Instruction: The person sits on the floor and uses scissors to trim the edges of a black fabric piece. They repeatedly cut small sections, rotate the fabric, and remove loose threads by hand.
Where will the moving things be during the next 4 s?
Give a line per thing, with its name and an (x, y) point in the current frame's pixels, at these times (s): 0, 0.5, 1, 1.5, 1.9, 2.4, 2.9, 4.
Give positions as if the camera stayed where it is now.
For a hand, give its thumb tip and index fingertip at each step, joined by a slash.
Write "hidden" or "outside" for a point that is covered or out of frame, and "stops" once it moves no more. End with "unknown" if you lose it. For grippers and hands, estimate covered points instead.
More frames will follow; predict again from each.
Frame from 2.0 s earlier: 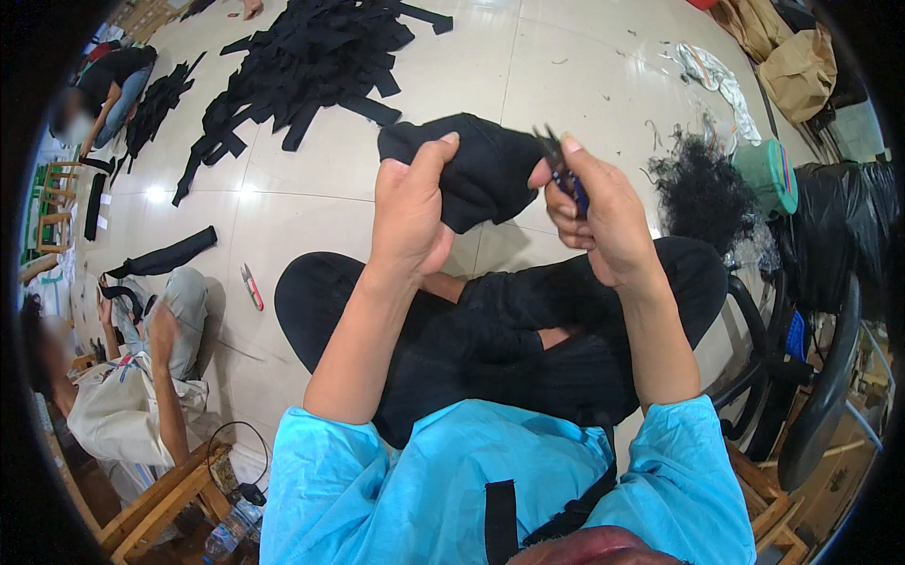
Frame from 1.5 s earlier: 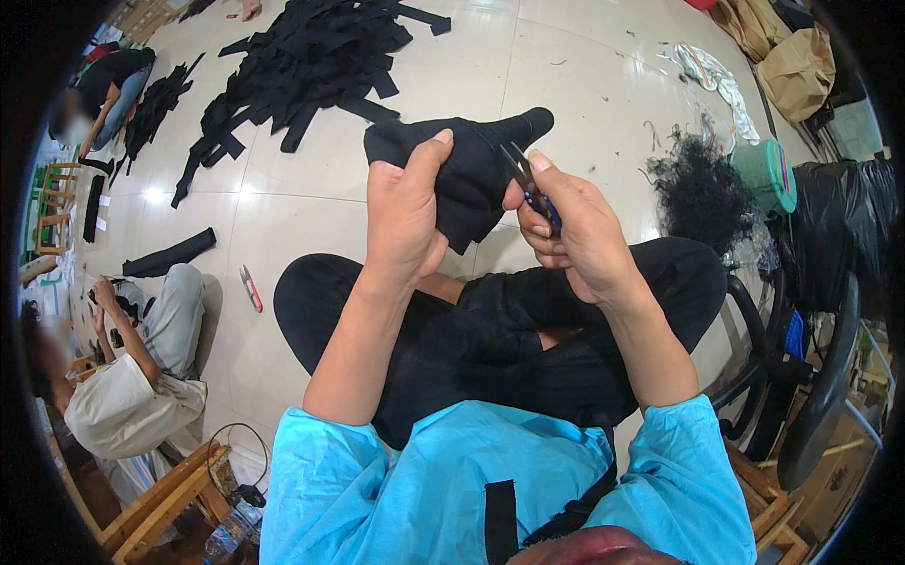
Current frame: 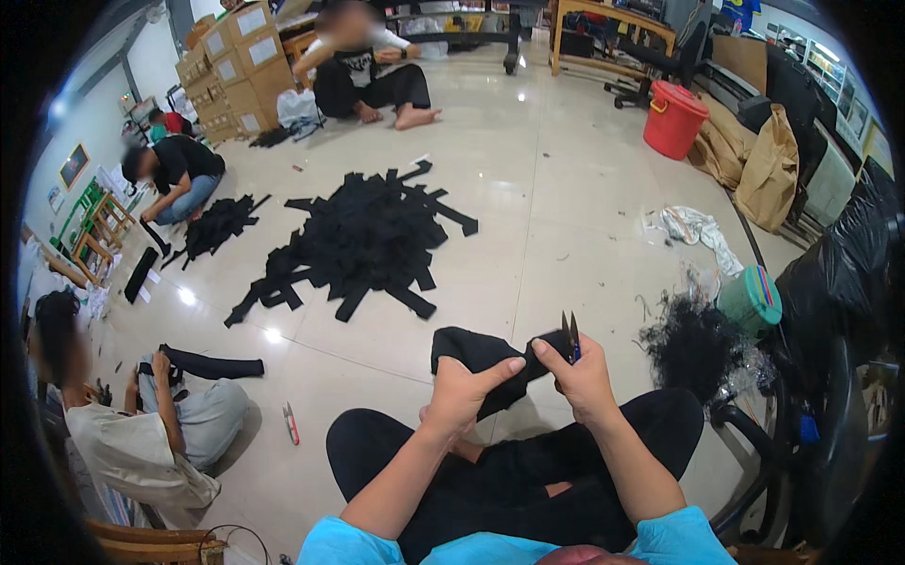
black fabric piece: (492, 362) (514, 366) (526, 403) (509, 371) (497, 375) (493, 367) (496, 371) (514, 377)
blue-handled thread snips: (573, 339) (588, 340) (575, 350) (576, 345) (557, 365) (527, 372) (524, 367) (584, 341)
left hand: (520, 365)/(510, 348) (521, 370)/(516, 350) (528, 376)/(533, 378) (519, 367)/(522, 359) (503, 353)/(512, 348) (503, 352)/(509, 342) (507, 357)/(513, 354) (515, 359)/(522, 359)
right hand: (540, 344)/(541, 353) (562, 337)/(559, 343) (552, 349)/(548, 344) (548, 354)/(545, 344) (565, 348)/(536, 369) (538, 364)/(518, 390) (532, 365)/(527, 397) (562, 342)/(561, 352)

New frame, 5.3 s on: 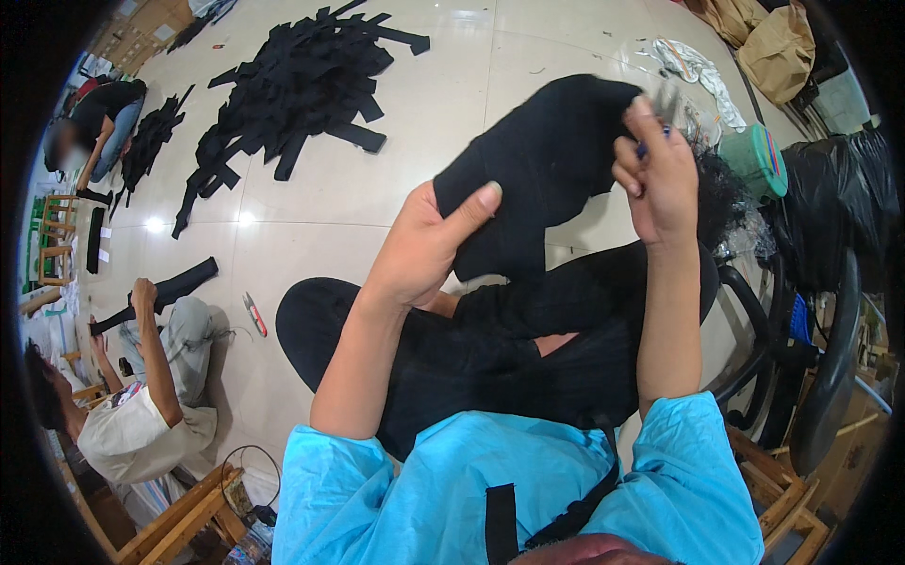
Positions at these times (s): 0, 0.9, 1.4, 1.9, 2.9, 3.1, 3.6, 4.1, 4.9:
black fabric piece: (534, 169) (463, 190) (464, 192) (459, 198) (458, 200) (458, 201) (464, 203) (466, 202) (474, 204)
blue-handled thread snips: (659, 116) (499, 206) (503, 199) (513, 198) (504, 210) (501, 205) (502, 202) (527, 189) (577, 151)
left hand: (492, 188)/(505, 182) (444, 155)/(477, 175) (447, 160)/(477, 168) (440, 155)/(463, 165) unknown
right hand: (640, 104)/(624, 110) (506, 173)/(482, 225) (511, 173)/(487, 218) (524, 170)/(490, 210) (511, 183)/(486, 228) (507, 179)/(487, 228) (508, 174)/(487, 221) (542, 157)/(506, 203) (527, 160)/(547, 168)

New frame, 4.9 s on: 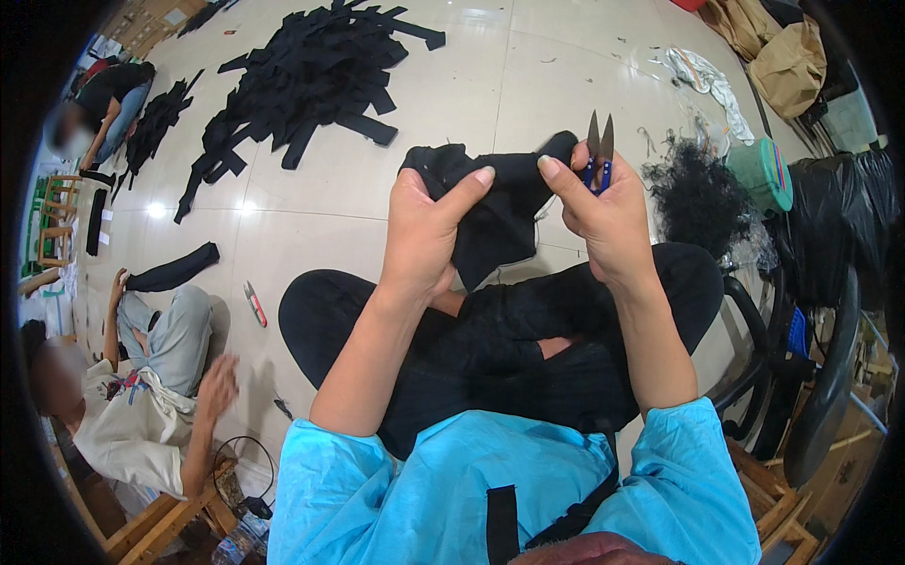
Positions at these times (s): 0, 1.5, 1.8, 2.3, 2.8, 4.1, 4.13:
black fabric piece: (495, 201) (479, 176) (476, 174) (471, 165) (471, 172) (532, 244) (532, 247)
blue-handled thread snips: (600, 155) (515, 203) (518, 204) (519, 201) (517, 198) (592, 151) (591, 151)
left hand: (492, 172)/(483, 168) (476, 161)/(458, 167) (470, 160)/(453, 167) (482, 167)/(458, 169) (484, 165)/(461, 172) (523, 189)/(523, 198) (526, 193)/(523, 202)
right hand: (550, 161)/(569, 170) (527, 175)/(495, 217) (531, 175)/(500, 217) (531, 174)/(499, 217) (529, 172)/(498, 213) (556, 153)/(554, 153) (554, 155)/(552, 154)

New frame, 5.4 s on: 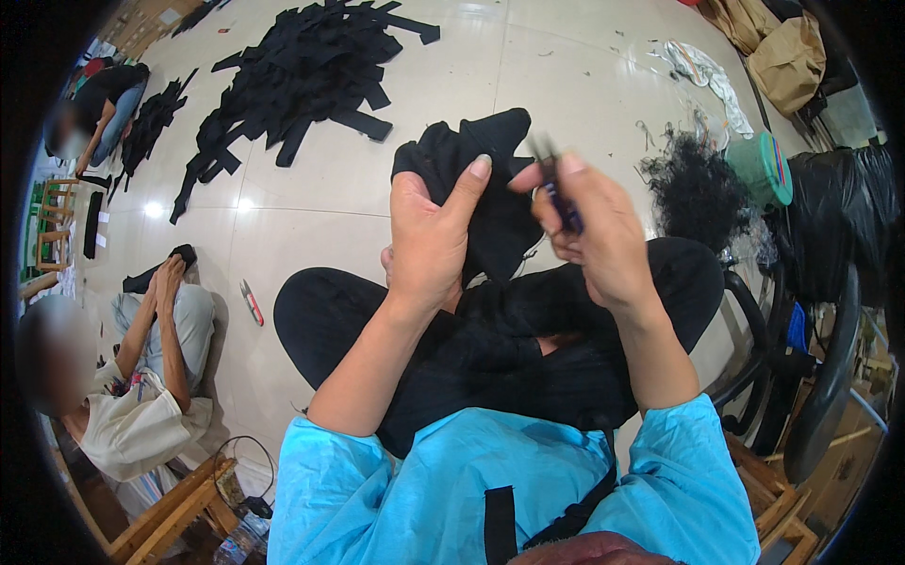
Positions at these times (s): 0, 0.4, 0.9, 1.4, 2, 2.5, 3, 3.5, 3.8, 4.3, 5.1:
black fabric piece: (484, 191) (479, 181) (481, 183) (480, 175) (502, 195) (578, 221) (431, 171) (437, 191) (423, 172) (666, 235) (614, 203)
blue-handled thread snips: (554, 186) (524, 194) (523, 193) (519, 185) (579, 153) (671, 141) (667, 220) hidden hidden hidden hidden
left hand: (489, 157)/(473, 160) (477, 157)/(458, 166) (477, 158)/(476, 158) (489, 168)/(473, 165) (509, 193)/(486, 174) (544, 314)/(547, 272) (316, 108)/(374, 79) (321, 100)/(365, 84) (287, 14)/outside unknown
right hand: (572, 153)/(524, 187) (537, 167)/(500, 209) (533, 168)/(503, 211) (529, 168)/(509, 210) (540, 156)/(537, 166) (616, 179)/(645, 171) (640, 263)/(655, 229) (703, 254)/(698, 256) (641, 299)/(645, 296) (812, 238)/(799, 196) outside

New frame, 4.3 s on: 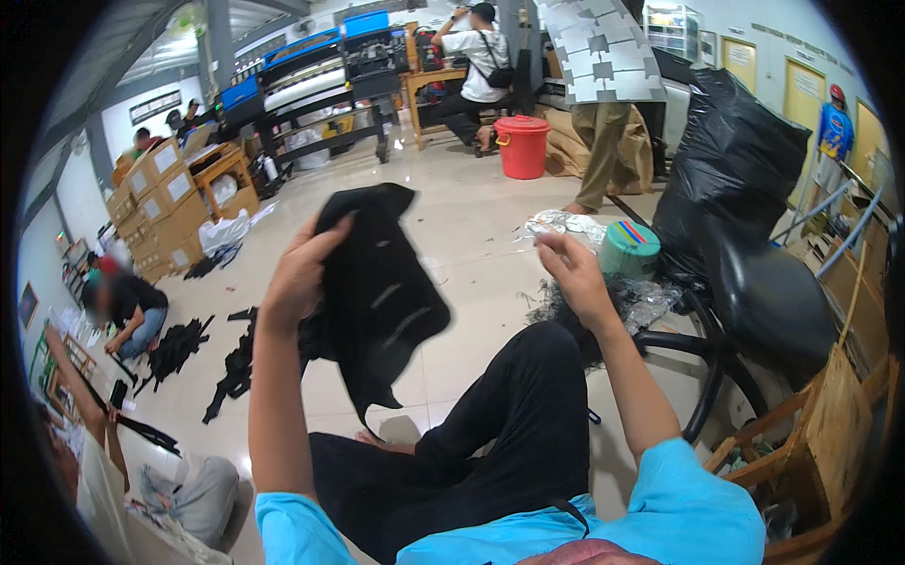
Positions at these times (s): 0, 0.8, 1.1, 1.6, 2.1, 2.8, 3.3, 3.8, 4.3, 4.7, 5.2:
black fabric piece: (379, 290) (388, 299) (380, 307) (385, 331) (379, 338) stops
left hand: (343, 223)/(359, 205) (342, 258)/(352, 246) (353, 278)/(365, 277) (355, 310)/(365, 309) (355, 311)/(366, 313) (366, 317)/(375, 323) (372, 316)/(380, 322) stops
right hand: (544, 256)/(540, 247) (353, 258)/(357, 257) (373, 279)/(381, 287) (395, 324)/(396, 324) (398, 312)/(401, 305) (383, 318)/(385, 321) stops

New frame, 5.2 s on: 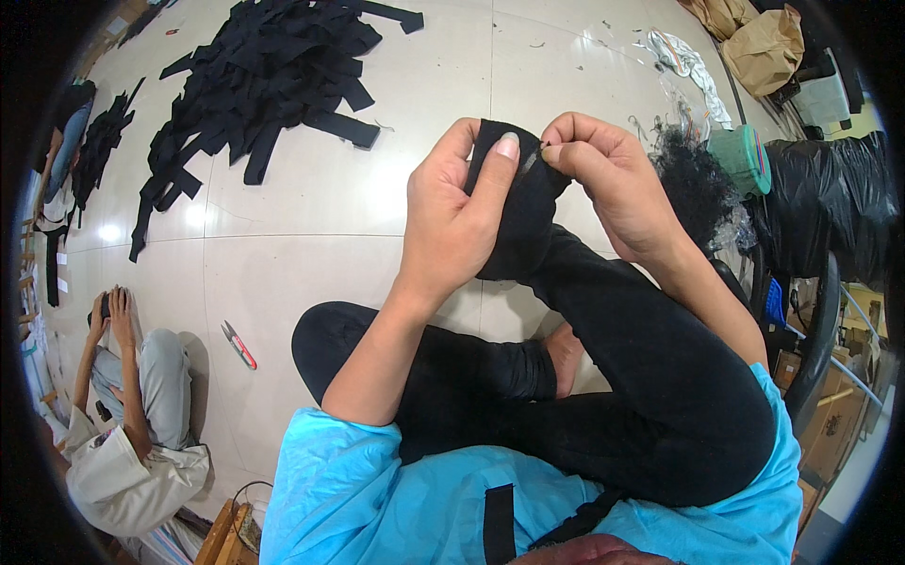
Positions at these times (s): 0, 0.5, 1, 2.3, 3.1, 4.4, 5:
black fabric piece: (523, 206) (527, 206) (527, 204) (513, 203) (521, 225) (497, 236) (567, 186)
left hand: (511, 140)/(516, 153) (514, 144)/(521, 155) (522, 144)/(528, 155) (533, 161)/(528, 172) (543, 187)/(538, 178) (519, 189)/(518, 193) (542, 202)/(540, 195)
right hand: (551, 153)/(542, 159) (555, 142)/(540, 155) (565, 128)/(547, 137) (590, 114)/(587, 108) (667, 40)/(654, 61) (557, 222)/(578, 195) (756, 41)/(766, 74)

